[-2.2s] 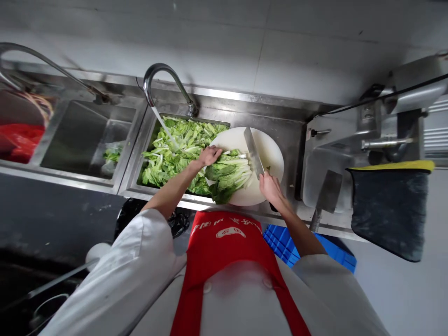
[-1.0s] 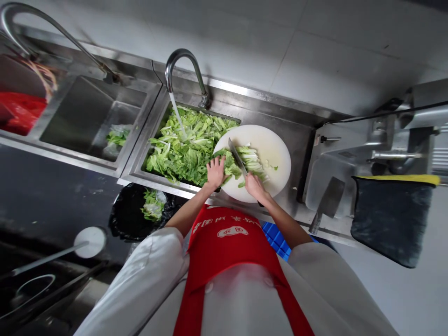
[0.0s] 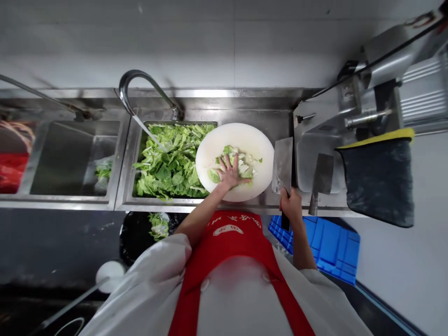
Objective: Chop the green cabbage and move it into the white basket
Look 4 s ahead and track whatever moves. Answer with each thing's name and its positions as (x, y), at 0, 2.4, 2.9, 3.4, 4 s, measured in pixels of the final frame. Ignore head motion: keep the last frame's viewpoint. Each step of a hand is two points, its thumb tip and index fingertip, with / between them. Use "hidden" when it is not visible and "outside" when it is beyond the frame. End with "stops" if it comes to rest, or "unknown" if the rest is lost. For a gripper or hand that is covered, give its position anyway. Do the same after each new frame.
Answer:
steel cleaver with black handle: hidden (265, 176) (252, 176) (231, 173) (138, 219)
small cabbage stem scraps: (253, 169) (247, 169) (238, 166) (218, 163) (107, 248)
left hand: (249, 178)/(234, 153) (244, 182)/(244, 182) (226, 166)/(222, 157) (224, 162)/(214, 155) (107, 239)/(105, 237)

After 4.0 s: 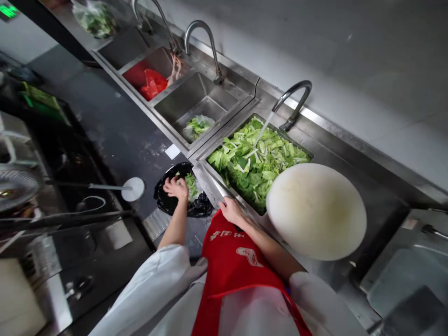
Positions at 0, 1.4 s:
steel cleaver with black handle: (212, 185) (306, 184)
left hand: (181, 179)/(179, 176) (262, 156)/(262, 152)
right hand: (221, 203)/(224, 207) (296, 175)/(297, 175)

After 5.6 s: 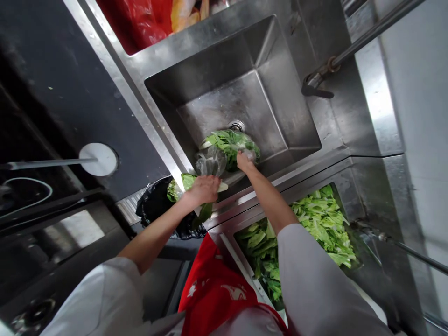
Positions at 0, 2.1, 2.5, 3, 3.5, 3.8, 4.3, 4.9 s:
bunch of green cabbage: (199, 191) (198, 179) (219, 198) outside outside outside outside outside
clear plastic bag: (225, 152) (229, 159) (244, 159) stops
left hand: (215, 193)/(218, 183) (193, 173)/(183, 170) (234, 207)/(240, 196) outside/(355, 318) outside outside outside outside
right hand: (237, 163)/(239, 153) (244, 154)/(240, 151) (238, 206)/(242, 203) outside outside outside outside outside

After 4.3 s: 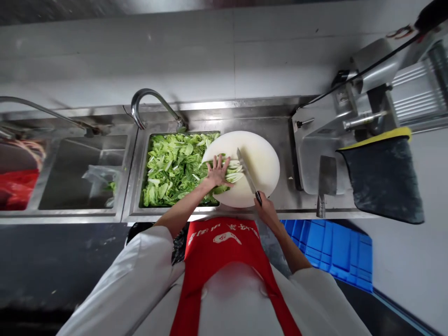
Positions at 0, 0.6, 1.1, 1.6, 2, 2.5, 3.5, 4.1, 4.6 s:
steel cleaver with black handle: (247, 173) (242, 172) (237, 167) (235, 168) (231, 160) (218, 175) (259, 169) (265, 173) (266, 175)
left hand: (232, 186)/(229, 158) (230, 184)/(220, 163) (228, 178)/(222, 168) (227, 178)/(223, 168) (226, 181)/(216, 163) (225, 193)/(213, 171) (216, 172)/(204, 157) (220, 179)/(216, 169) (207, 160)/(201, 151)
right hand: (256, 199)/(255, 193) (252, 202)/(253, 197) (248, 190)/(250, 189) (249, 192)/(251, 190) (244, 184)/(246, 183) (231, 199)/(233, 199) (263, 196)/(265, 196) (268, 198)/(269, 199) (268, 194)/(270, 200)

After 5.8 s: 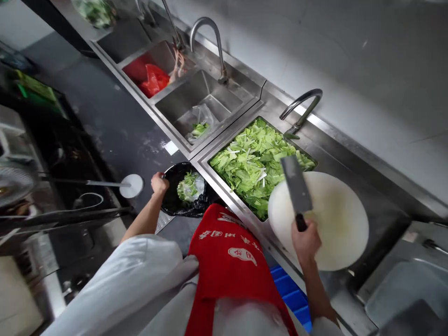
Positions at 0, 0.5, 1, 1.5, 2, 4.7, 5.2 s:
steel cleaver with black handle: (296, 187) (311, 198) (314, 191) stops
right hand: (297, 222)/(305, 222) (295, 217)/(306, 218) (255, 182)/(261, 173) (256, 176)/(260, 170) (230, 139)/(230, 137) (215, 135)/(215, 137) (216, 133)/(217, 134)

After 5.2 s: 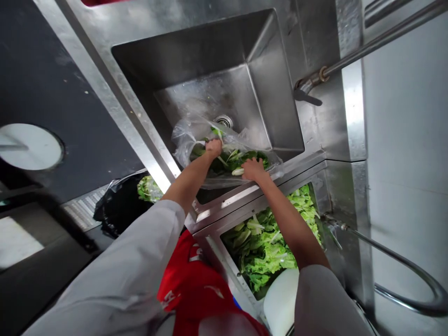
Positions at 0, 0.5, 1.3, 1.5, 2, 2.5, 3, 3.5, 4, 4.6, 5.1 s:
bunch of green cabbage: (231, 160) (238, 156) (230, 155) (223, 149) (226, 145) (230, 152) outside hidden outside outside (301, 321)
clear plastic bag: (217, 152) (227, 147) (226, 155) (227, 153) (216, 161) (216, 161) (200, 178) hidden outside outside hidden
right hand: (245, 174)/(243, 169) (258, 167)/(258, 161) (258, 165)/(257, 159) (256, 165)/(257, 159) (249, 147)/(255, 147) (255, 151)/(257, 141) (243, 216)/(228, 205) unknown

